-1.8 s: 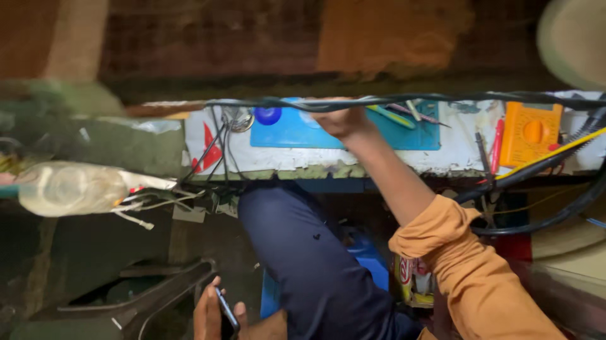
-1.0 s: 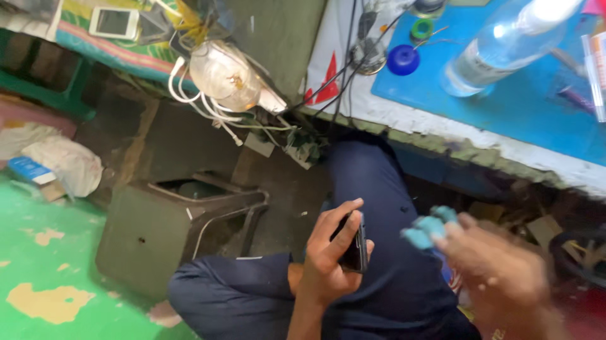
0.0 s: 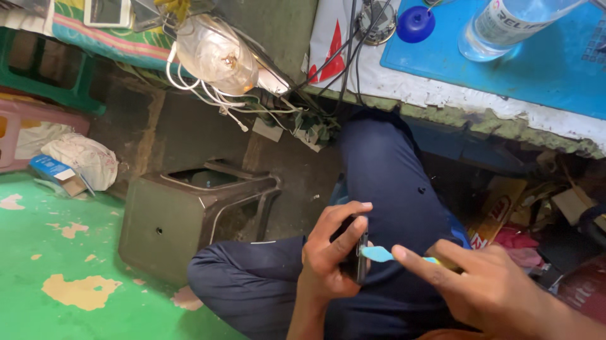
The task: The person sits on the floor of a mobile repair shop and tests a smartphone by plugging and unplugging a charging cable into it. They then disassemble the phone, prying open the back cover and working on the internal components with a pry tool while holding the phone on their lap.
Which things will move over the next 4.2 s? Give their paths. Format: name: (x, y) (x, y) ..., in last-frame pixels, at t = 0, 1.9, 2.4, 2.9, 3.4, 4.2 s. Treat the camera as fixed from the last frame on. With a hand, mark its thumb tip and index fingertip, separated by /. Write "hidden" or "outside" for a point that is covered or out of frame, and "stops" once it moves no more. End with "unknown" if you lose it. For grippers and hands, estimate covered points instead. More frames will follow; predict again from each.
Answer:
black smartphone: (356, 251) outside outside outside (227, 158) (229, 157)
blue and yellow-green toothbrush: (426, 260) (593, 25) hidden hidden hidden hidden
white charging cable: (212, 98) (212, 98) (212, 98) (212, 98) (222, 78) (227, 87)
left hand: (370, 243)/(366, 215) outside outside outside (241, 161)/(203, 143) (242, 158)/(217, 130)
right hand: (447, 275)/(401, 242) outside unknown

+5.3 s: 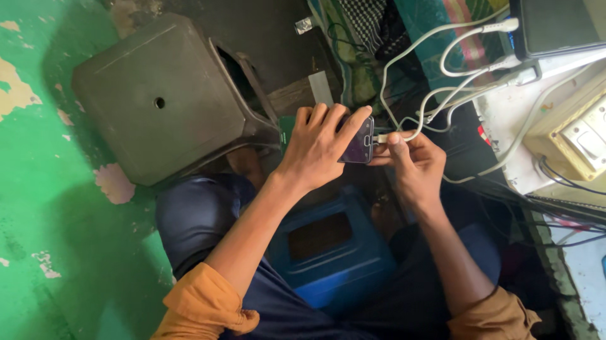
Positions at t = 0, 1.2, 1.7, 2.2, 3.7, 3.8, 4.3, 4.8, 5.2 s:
white charging cable: (434, 94) (441, 102) (441, 102) (441, 102) (446, 104) (448, 104) (438, 101) stops
left hand: (338, 147)/(367, 106) (347, 149)/(371, 109) (346, 146)/(371, 106) (344, 147)/(368, 105) (374, 150)/(368, 103) (368, 143)/(368, 102) (358, 143)/(370, 104) (365, 148)/(367, 105) (363, 145)/(367, 105)
right hand: (394, 136)/(385, 138) (390, 140)/(385, 142) (394, 140)/(387, 141) (399, 137)/(391, 141) (397, 136)/(400, 138) (398, 136)/(401, 138) (409, 133)/(400, 140) (399, 135)/(394, 141) (397, 134)/(393, 140)

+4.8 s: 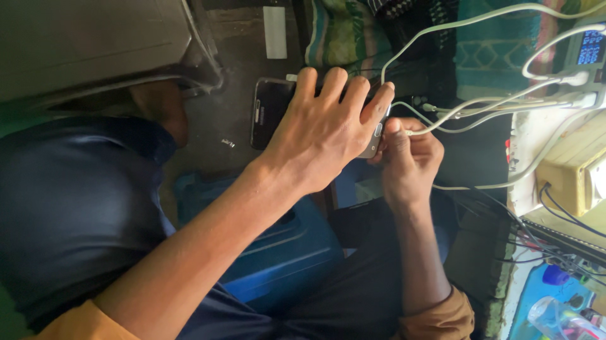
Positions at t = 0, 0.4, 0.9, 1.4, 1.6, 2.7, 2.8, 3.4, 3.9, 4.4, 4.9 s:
black smartphone: (319, 118) (320, 118) (320, 118) (234, 70) (263, 160) outside outside outside outside outside outside
white charging cable: (473, 102) (474, 102) (476, 103) (455, 124) stops
left hand: (360, 131)/(386, 81) (358, 128)/(386, 81) (338, 129)/(381, 84) (252, 93)/(243, 7) (307, 166)/(287, 116) outside outside/(416, 331) outside outside outside outside
right hand: (397, 125)/(385, 129) (396, 123)/(385, 127) (393, 124)/(381, 133) (342, 134)/(333, 137) (307, 217)/(315, 180) outside outside outside outside outside outside

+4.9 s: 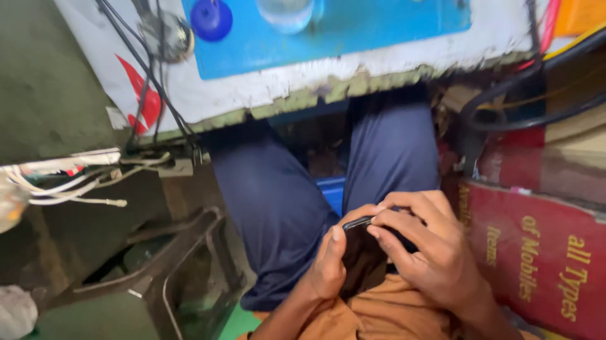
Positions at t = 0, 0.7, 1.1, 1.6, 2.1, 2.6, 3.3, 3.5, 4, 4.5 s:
black smartphone: (365, 253) (364, 257) (368, 259) (369, 258) (368, 256) (368, 253) (380, 247) (391, 241) (404, 237) (408, 234)
left hand: (332, 226)/(377, 208) (340, 227)/(381, 206) (347, 229)/(385, 212) (348, 226)/(386, 211) (348, 223)/(389, 210) (349, 222)/(388, 208) (358, 225)/(401, 207) (362, 226)/(404, 204) (375, 224)/(414, 202) (385, 230)/(413, 201)
right hand: (375, 230)/(379, 216) (386, 227)/(384, 218) (389, 228)/(388, 221) (389, 226)/(389, 221) (392, 222)/(390, 217) (393, 221)/(391, 217) (411, 222)/(409, 220) (427, 217)/(424, 220) (446, 216)/(442, 220) (442, 213)/(438, 212)

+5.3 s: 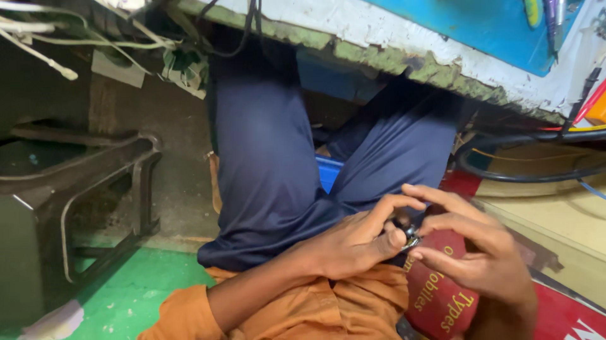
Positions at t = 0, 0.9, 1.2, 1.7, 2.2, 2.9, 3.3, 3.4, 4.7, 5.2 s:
black smartphone: (401, 236) (403, 236) (404, 236) (405, 238) (401, 239) (390, 246) (385, 249) (385, 249) (401, 243) (394, 243)
left hand: (399, 236)/(414, 205) (400, 242)/(418, 207) (403, 260)/(401, 237) (405, 254)/(404, 235) (405, 256)/(390, 244) (388, 265)/(371, 253) (373, 271)/(355, 259) (369, 271)/(352, 259) (402, 281)/(388, 255) (400, 261)/(399, 237)
right hand: (415, 254)/(421, 229) (429, 242)/(429, 224) (428, 246)/(428, 226) (427, 247)/(428, 228) (425, 247)/(428, 229) (427, 250)/(429, 233) (430, 250)/(433, 232) (433, 252)/(433, 233) (430, 251)/(431, 235) (412, 249)/(414, 233)

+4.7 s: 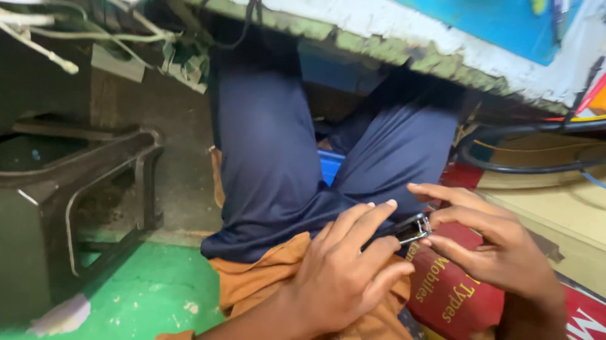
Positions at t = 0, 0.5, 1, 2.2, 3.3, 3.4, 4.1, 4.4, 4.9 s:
black smartphone: (402, 233) (395, 233) (369, 217) (367, 230) (353, 226) (352, 226) (336, 228) (332, 227) (329, 225)
thin white pry tool: hidden outside outside (505, 250) (463, 266) (455, 265) (422, 297) (396, 297) (390, 292)
left hand: (403, 270)/(390, 244) (402, 251)/(401, 227) (366, 214)/(366, 208) (365, 225)/(364, 218) (349, 213)/(353, 208) (349, 213)/(352, 208) (325, 206)/(332, 201) (320, 203)/(331, 198) (316, 195)/(330, 192)
right hand: (431, 241)/(433, 225) (414, 239)/(416, 223) (519, 112)/(523, 97) (433, 237)/(443, 230) (404, 255)/(410, 249) (396, 252)/(404, 247) (374, 288)/(378, 282) (359, 288)/(361, 280) (354, 281)/(356, 276)

